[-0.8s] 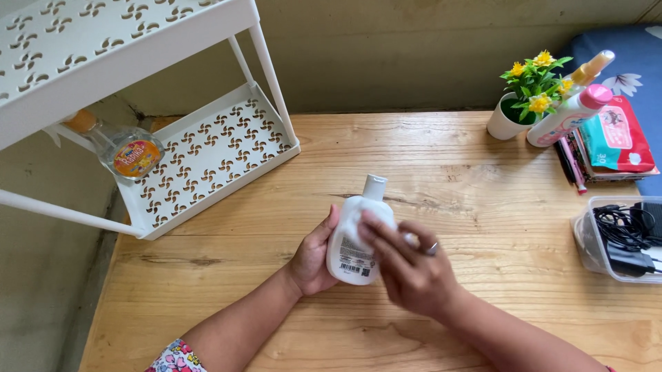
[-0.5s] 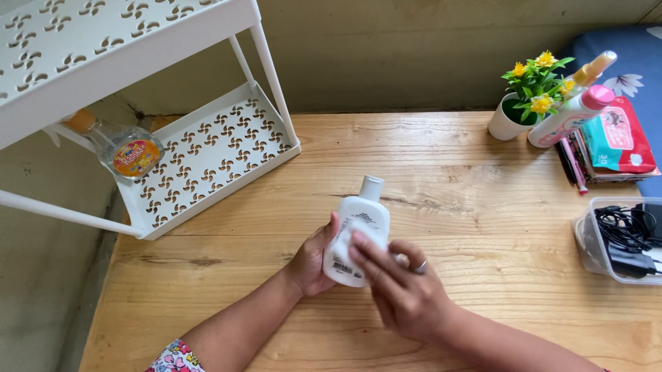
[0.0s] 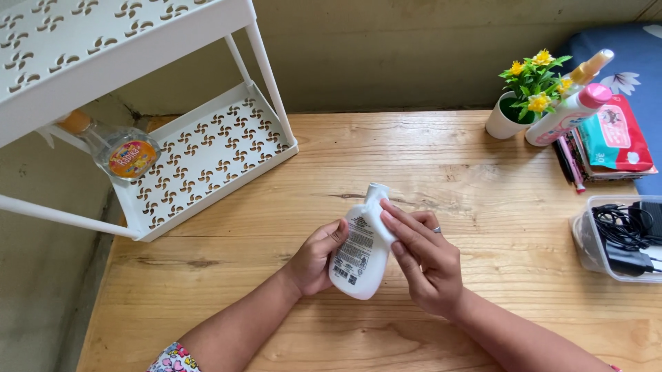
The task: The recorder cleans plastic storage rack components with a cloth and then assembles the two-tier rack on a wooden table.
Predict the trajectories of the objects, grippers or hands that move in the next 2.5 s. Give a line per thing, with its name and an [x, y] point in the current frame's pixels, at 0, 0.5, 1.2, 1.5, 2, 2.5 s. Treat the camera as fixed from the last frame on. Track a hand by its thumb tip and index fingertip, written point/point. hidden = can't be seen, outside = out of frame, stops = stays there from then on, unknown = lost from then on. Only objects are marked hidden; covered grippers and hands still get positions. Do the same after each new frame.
white lotion bottle: [362, 246] [351, 222] [360, 233] [364, 229] [369, 240] [369, 237]
white cleaning wipe: [379, 215] [348, 255] [355, 235] [358, 221] [370, 211] [351, 235]
left hand: [343, 220]/[370, 227] [324, 204]/[364, 214] [328, 206]/[367, 207] [331, 207]/[372, 209] [345, 217]/[375, 207] [341, 216]/[374, 209]
right hand: [393, 243]/[384, 214] [372, 278]/[353, 254] [382, 262]/[361, 237] [381, 249]/[365, 224] [390, 246]/[371, 221] [378, 268]/[358, 245]

